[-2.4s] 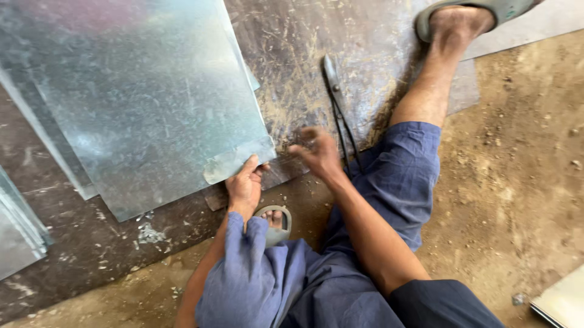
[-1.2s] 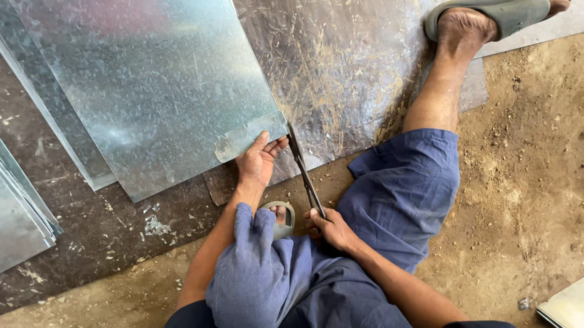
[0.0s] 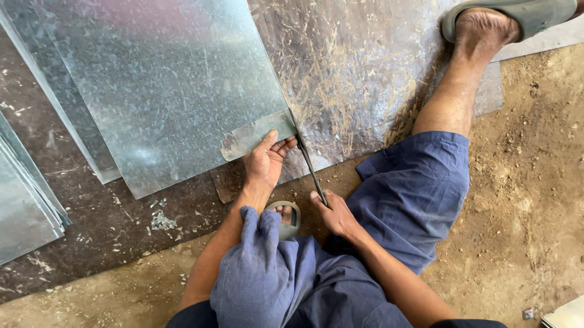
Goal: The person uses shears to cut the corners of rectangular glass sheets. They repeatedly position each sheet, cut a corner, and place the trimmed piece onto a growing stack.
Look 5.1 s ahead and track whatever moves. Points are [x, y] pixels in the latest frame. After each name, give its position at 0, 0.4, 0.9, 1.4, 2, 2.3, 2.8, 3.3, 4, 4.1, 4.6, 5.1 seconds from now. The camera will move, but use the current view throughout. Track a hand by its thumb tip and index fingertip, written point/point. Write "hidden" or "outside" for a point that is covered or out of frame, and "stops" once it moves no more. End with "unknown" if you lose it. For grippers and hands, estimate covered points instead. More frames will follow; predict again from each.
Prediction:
long-handled metal shears: [309, 166] [310, 166] [307, 167] [311, 175] [315, 170] [287, 164] [269, 160] [264, 157] [345, 126] [357, 116] [368, 105] [368, 105]
small notched metal template: [257, 136] [259, 135] [244, 131] [241, 132] [187, 145] [181, 143] [180, 143] [181, 143] [183, 145] [180, 147] [250, 140] [274, 155]
rectangular galvanized sheet: [169, 66] [167, 67] [163, 73] [164, 72] [185, 72] [179, 80] [178, 85] [179, 88] [183, 71] [180, 64] [240, 46] [240, 52]
left hand: [272, 133]/[275, 128] [276, 134]/[276, 126] [246, 128]/[271, 123] [251, 125]/[255, 121] [196, 147]/[190, 150] [187, 147]/[193, 158] [188, 147]/[193, 156] [188, 147]/[193, 154] [187, 148]/[190, 152] [184, 149]/[181, 155] [252, 144]/[259, 149] [263, 164]/[261, 163]
right hand: [313, 193]/[320, 201] [313, 196]/[316, 206] [311, 196]/[316, 202] [320, 206]/[311, 206] [340, 185]/[334, 171] [318, 172]/[324, 169] [299, 162]/[307, 159] [293, 160]/[309, 154] [348, 152]/[353, 165] [354, 139]/[363, 146] [290, 133]/[290, 136] [303, 122]/[301, 127]

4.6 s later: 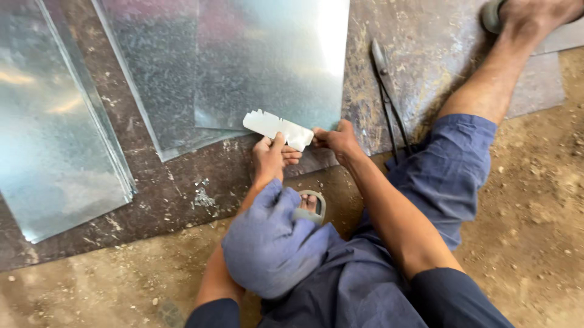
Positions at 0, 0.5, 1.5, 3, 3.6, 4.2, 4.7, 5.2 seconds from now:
small notched metal template: [277, 129] [298, 144] [298, 144] [295, 137] [307, 140] [307, 140] [302, 140] [298, 144]
rectangular galvanized sheet: [272, 46] [273, 52] [276, 20] [249, 60] [245, 62] [244, 64] [246, 57] [241, 62]
left hand: [279, 133]/[286, 138] [288, 151]/[287, 151] [258, 137]/[240, 106] [292, 135]/[296, 122] [306, 154]/[311, 141] [306, 152]/[310, 144] [330, 181]/[323, 173] [308, 148]/[306, 138]
right hand: [315, 125]/[316, 128] [328, 114]/[327, 121] [344, 91]/[342, 95] [328, 144]/[331, 140] [326, 150]/[329, 140] [327, 150]/[330, 141] [328, 139]/[332, 141] [347, 138]/[356, 135]

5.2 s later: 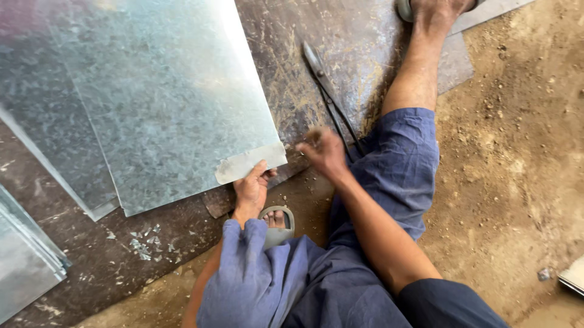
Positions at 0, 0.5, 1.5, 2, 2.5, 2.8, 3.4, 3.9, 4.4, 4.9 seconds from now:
long-handled metal shears: [328, 98] [321, 120] [303, 175] [301, 169] [301, 169] [298, 165] [299, 167] [305, 156] [268, 178] [254, 182]
small notched metal template: [251, 162] [248, 166] [252, 134] [251, 134] [251, 134] [241, 128] [240, 128] [195, 160] [166, 169] [162, 170]
rectangular galvanized sheet: [164, 87] [173, 84] [155, 65] [157, 67] [158, 69] [156, 71] [158, 70] [140, 96] [172, 100] [168, 107]
left hand: [263, 164]/[258, 154] [260, 166]/[254, 153] [265, 132]/[265, 122] [264, 134]/[263, 124] [265, 133]/[264, 125] [244, 126]/[263, 122] [245, 125]/[263, 122] [215, 164]/[200, 147] [174, 172]/[182, 177] [173, 172]/[181, 175]
right hand: [300, 146]/[308, 140] [318, 150]/[316, 147] [310, 211]/[304, 214] [308, 203]/[313, 216] [307, 203]/[314, 216] [304, 195]/[311, 208] [309, 198]/[307, 202] [326, 188]/[322, 183] [310, 179]/[309, 173] [293, 182]/[299, 173]

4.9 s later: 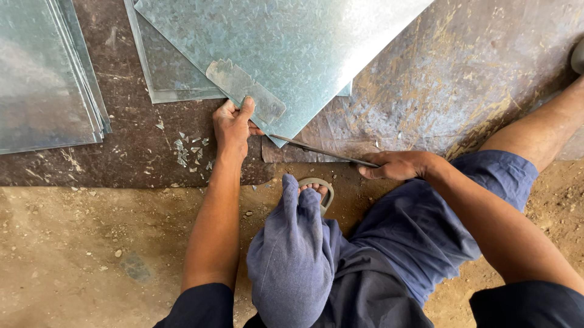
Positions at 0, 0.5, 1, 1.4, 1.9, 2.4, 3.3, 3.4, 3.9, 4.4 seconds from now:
long-handled metal shears: [330, 155] [331, 151] [324, 160] [405, 129] [439, 108] stops
small notched metal template: [245, 92] [246, 92] [244, 94] [247, 95] [299, 94] [288, 106] [299, 137] stops
rectangular galvanized sheet: [283, 27] [283, 29] [292, 23] [315, 18] outside [339, 13] outside outside outside [33, 36]
left hand: [251, 98]/[254, 105] [251, 98]/[254, 105] [249, 99]/[252, 102] [251, 99]/[254, 101] [305, 96]/[303, 89] [295, 113]/[288, 104] [282, 89]/[279, 59] [274, 68]/[269, 38] [248, 91]/[261, 88] [24, 95]/[47, 113]
right hand: [358, 172]/[359, 163] [357, 168]/[364, 162] [348, 181]/[349, 168] [401, 165]/[398, 172] [345, 122]/[333, 124] [368, 141]/[362, 136] [393, 108]/[400, 78] [384, 110]/[410, 61] [375, 151]/[367, 151] [414, 154]/[403, 152]

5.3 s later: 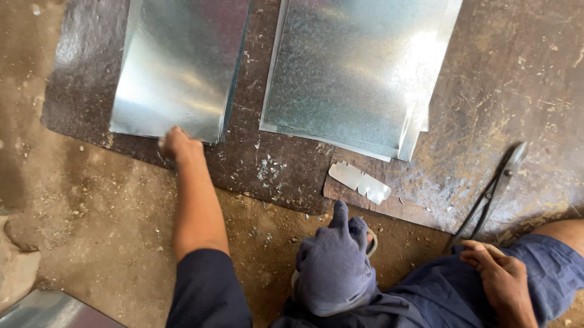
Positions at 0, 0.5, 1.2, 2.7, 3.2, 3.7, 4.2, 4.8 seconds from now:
small notched metal template: [360, 183] [360, 183] [360, 183] [360, 183] [360, 183] [360, 183] [362, 185] [385, 178]
rectangular galvanized sheet: [182, 50] [314, 120] stops
rectangular galvanized sheet: [356, 59] [356, 59] [356, 59] [356, 59] [356, 59] [356, 59] [363, 63] [356, 93]
right hand: [479, 247]/[465, 246] [464, 227]/[465, 224] [448, 217]/[451, 218] [406, 238]/[409, 236] [407, 231]/[407, 233] [422, 165]/[418, 156] [410, 149]/[416, 150] [395, 201]/[400, 190]

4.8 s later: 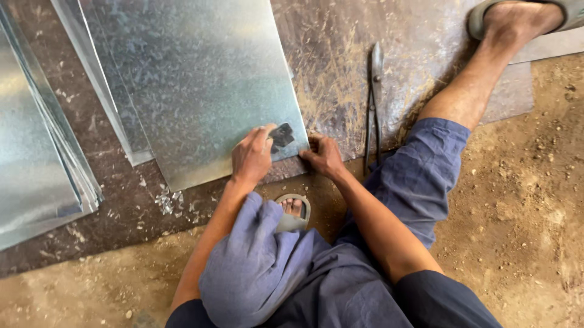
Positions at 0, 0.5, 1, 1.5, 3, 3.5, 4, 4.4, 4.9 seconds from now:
long-handled metal shears: [374, 105] [374, 105] [374, 105] [374, 105] [371, 99] [366, 116] [333, 150] [325, 168] [321, 167]
small notched metal template: [272, 141] [283, 145] [283, 147] [282, 148] [267, 151] [259, 146] [264, 144] [273, 121] [272, 125]
rectangular galvanized sheet: [192, 73] [199, 83] [199, 86] [198, 86] [128, 59] [103, 61] [130, 49] [163, 58] [170, 62]
left hand: [272, 142]/[276, 126] [281, 163]/[283, 148] [280, 164]/[283, 151] [282, 160]/[284, 153] [281, 149]/[284, 145] [279, 141]/[273, 132] [277, 133]/[276, 127] [289, 118]/[290, 112] [288, 122]/[291, 119]
right hand: [302, 152]/[301, 140] [304, 156]/[305, 139] [305, 155]/[305, 141] [305, 154]/[305, 142] [357, 139]/[380, 134] [347, 137]/[351, 150] [333, 178]/[337, 191] [331, 208]/[326, 212] [324, 203]/[329, 211]

